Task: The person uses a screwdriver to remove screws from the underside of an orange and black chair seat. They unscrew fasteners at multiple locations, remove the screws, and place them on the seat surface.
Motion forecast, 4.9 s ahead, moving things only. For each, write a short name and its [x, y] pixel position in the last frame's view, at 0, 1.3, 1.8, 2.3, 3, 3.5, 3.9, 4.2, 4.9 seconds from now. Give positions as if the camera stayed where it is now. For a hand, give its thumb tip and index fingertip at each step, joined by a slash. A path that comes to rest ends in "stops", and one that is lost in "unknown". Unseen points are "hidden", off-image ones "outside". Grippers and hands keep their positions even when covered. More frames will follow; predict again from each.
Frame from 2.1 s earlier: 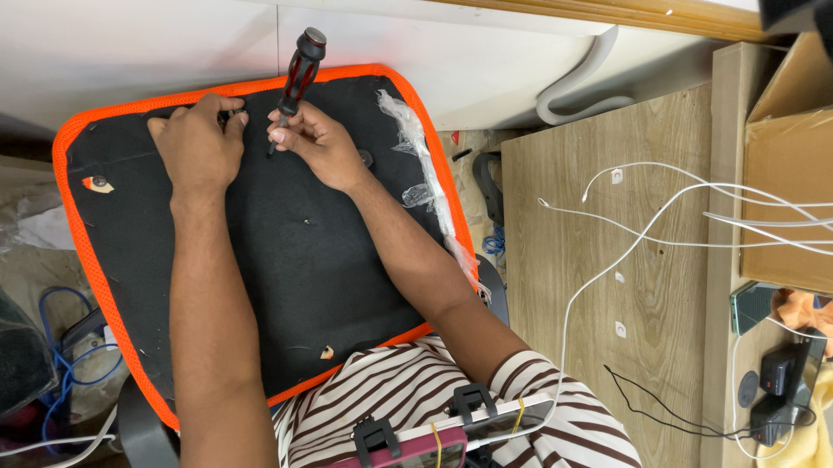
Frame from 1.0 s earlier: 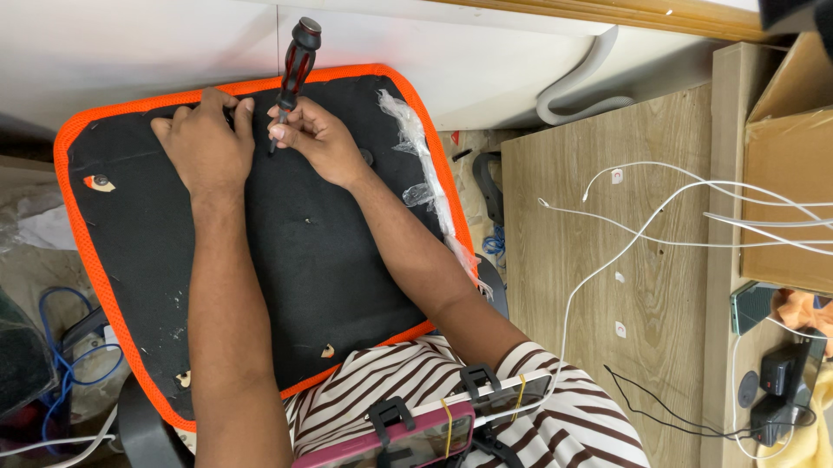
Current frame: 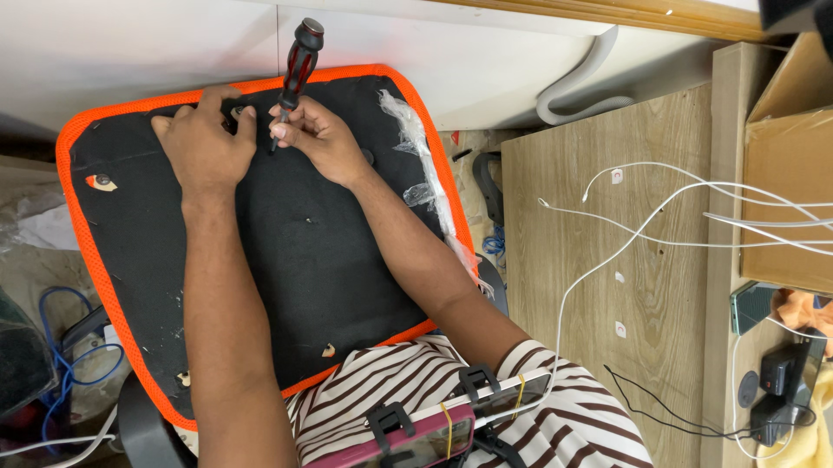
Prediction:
red and black screwdriver: [294, 83] [298, 107] [328, 133] [330, 121] [306, 73] [304, 76] [305, 76] [304, 76] [309, 81]
small black screw: [236, 113] [228, 129] hidden hidden [235, 105] [238, 108] [246, 103] [239, 107] [235, 114]
orange and black chair seat: [269, 234] [268, 245] [281, 260] [281, 249] [279, 224] stops
left hand: [246, 114]/[233, 105] [244, 120]/[236, 126] [268, 134]/[253, 137] [270, 112]/[250, 123] [259, 106]/[245, 102] [261, 105]/[251, 99] [264, 105]/[245, 101] [266, 107]/[243, 103] [247, 103]/[249, 104]
right hand: [278, 129]/[273, 119] [282, 151]/[277, 136] [308, 173]/[303, 156] [308, 160]/[305, 143] [283, 113]/[280, 99] [283, 119]/[280, 107] stops

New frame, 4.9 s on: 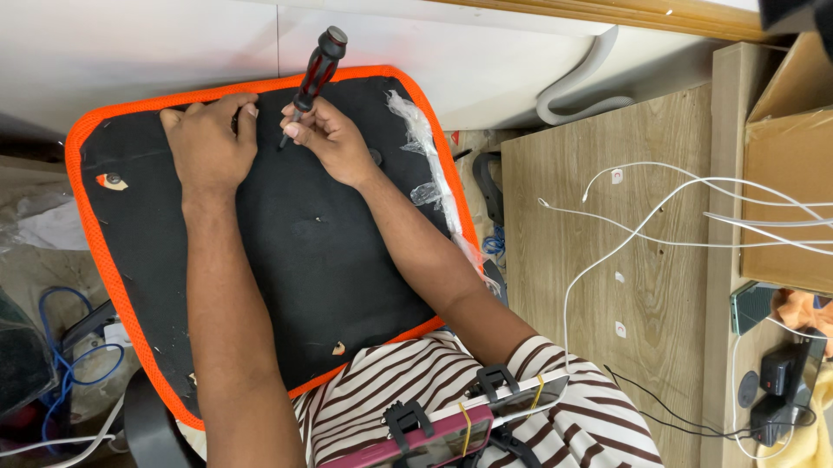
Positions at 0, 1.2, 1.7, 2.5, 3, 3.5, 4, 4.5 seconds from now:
red and black screwdriver: [310, 87] [299, 87] [307, 87] [295, 86] [290, 86] [293, 87] [320, 116] [298, 117]
left hand: [248, 109]/[250, 110] [241, 119]/[225, 127] [248, 123]/[241, 114] [250, 119]/[226, 112] [245, 112]/[224, 121] [262, 131]/[246, 142] [243, 128]/[246, 123] [236, 129]/[243, 123]
right hand: [289, 128]/[285, 116] [282, 129]/[276, 116] [287, 129]/[283, 117] [279, 127]/[272, 115] [276, 130]/[269, 117] [275, 134]/[271, 126] [284, 135]/[288, 130] [271, 131]/[283, 145]

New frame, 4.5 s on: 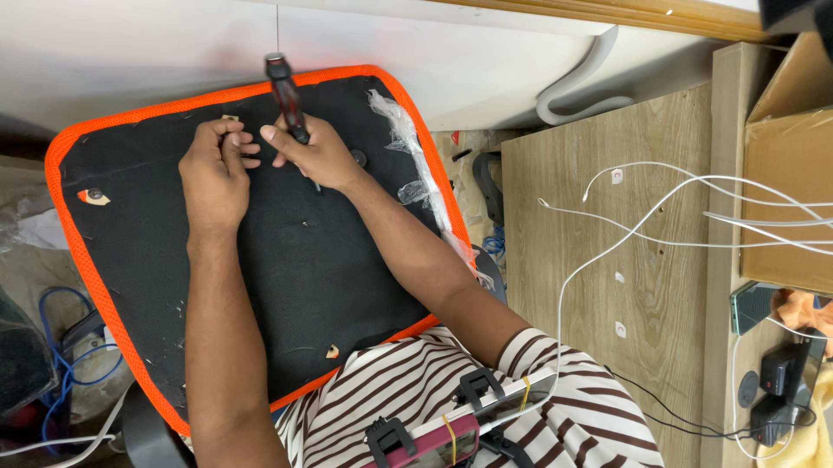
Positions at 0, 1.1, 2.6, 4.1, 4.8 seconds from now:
red and black screwdriver: [294, 118] [238, 149] [290, 148] [301, 146] [304, 134]
orange and black chair seat: [264, 237] [260, 235] [264, 254] [266, 251] [268, 242]
left hand: [233, 132]/[239, 126] [220, 135]/[224, 121] [263, 171]/[262, 150] [312, 206]/[279, 182] [302, 176]/[285, 172]
right hand: [267, 133]/[280, 147] [236, 165]/[243, 154] [270, 165]/[262, 159] [282, 162]/[277, 144] [287, 148]/[275, 132]

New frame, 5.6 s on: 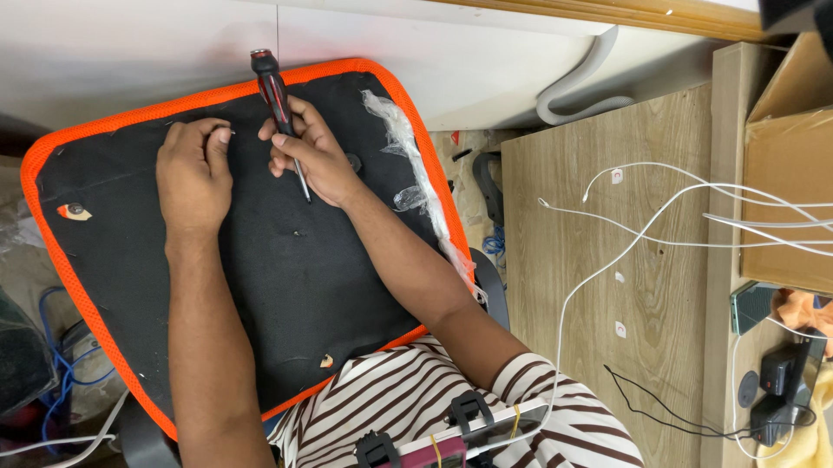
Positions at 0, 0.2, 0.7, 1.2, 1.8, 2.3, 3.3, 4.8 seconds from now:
red and black screwdriver: [284, 120] [281, 117] [282, 119] [294, 118] [318, 123] [314, 134] [259, 105] [318, 137]
small black screw: [229, 131] [222, 121] [209, 119] [224, 118] [225, 121] [230, 124] [213, 120] [231, 142]
orange and black chair seat: [254, 243] [254, 241] [256, 242] [263, 243] [264, 245] [266, 244] [258, 239] [266, 262]
left hand: [224, 127]/[224, 127] [216, 120]/[218, 119] [209, 120]/[207, 119] [228, 119]/[221, 120] [228, 127]/[217, 122] [238, 130]/[221, 113] [217, 120]/[208, 111] [227, 148]/[226, 139]
right hand: [278, 137]/[273, 96] [280, 127]/[275, 90] [283, 127]/[275, 96] [295, 129]/[290, 96] [298, 149]/[286, 116] [281, 152]/[274, 130] [229, 112]/[219, 94] [258, 143]/[243, 133]

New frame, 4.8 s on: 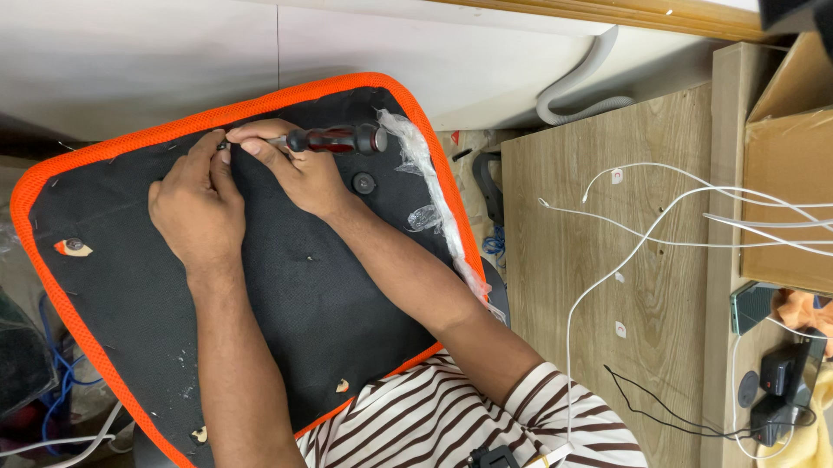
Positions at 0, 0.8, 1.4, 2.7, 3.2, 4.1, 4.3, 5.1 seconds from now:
red and black screwdriver: [312, 139] [317, 130] [318, 130] [309, 109] [312, 113] [314, 113] stops
small black screw: [223, 146] [219, 140] [219, 138] [217, 122] stops
orange and black chair seat: [262, 268] [261, 264] [261, 264] [260, 248] stops
left hand: [219, 153]/[218, 143] [217, 140]/[210, 135] [230, 149]/[204, 132] [219, 127]/[211, 119] [225, 125]/[214, 115] [217, 131]/[216, 123] [215, 137]/[199, 126] [222, 133]/[207, 115]
right hand: [250, 147]/[236, 136] [263, 143]/[250, 138] [263, 145]/[250, 141] [260, 123]/[245, 119] [264, 127]/[250, 125] [265, 129]/[251, 127] [265, 130]/[251, 128] [265, 135]/[251, 134]

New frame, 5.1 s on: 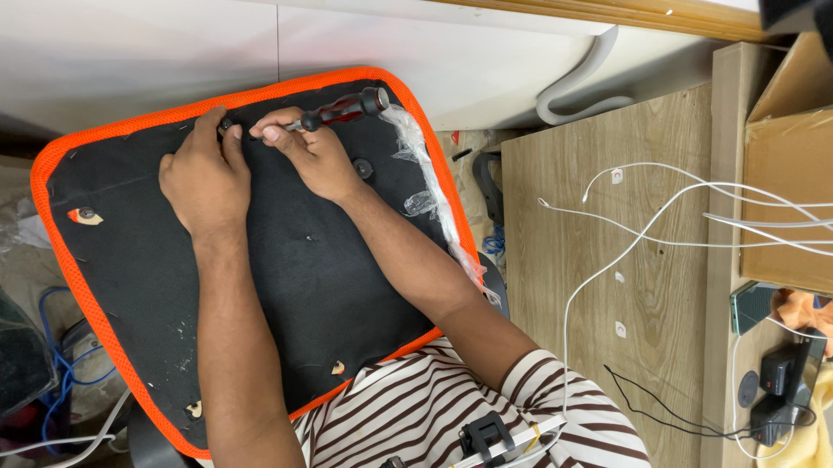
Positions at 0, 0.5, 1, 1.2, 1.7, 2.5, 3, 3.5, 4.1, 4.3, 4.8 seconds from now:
left hand: [229, 129]/[215, 111] [238, 138]/[212, 127] [233, 134]/[218, 129] [227, 137]/[232, 123] [238, 139]/[211, 128] [234, 129]/[218, 131] [226, 131]/[226, 122] [233, 139]/[240, 123] [232, 134]/[222, 122] [228, 136]/[223, 117] [229, 118]/[214, 102]
right hand: [271, 132]/[258, 131] [272, 133]/[259, 132] [274, 136]/[261, 135] [274, 136]/[261, 135] [272, 138]/[258, 137] [272, 137]/[259, 136] [270, 132]/[257, 132] [272, 129]/[259, 126] [283, 129]/[270, 125] [276, 126]/[264, 124] [282, 125]/[273, 123]

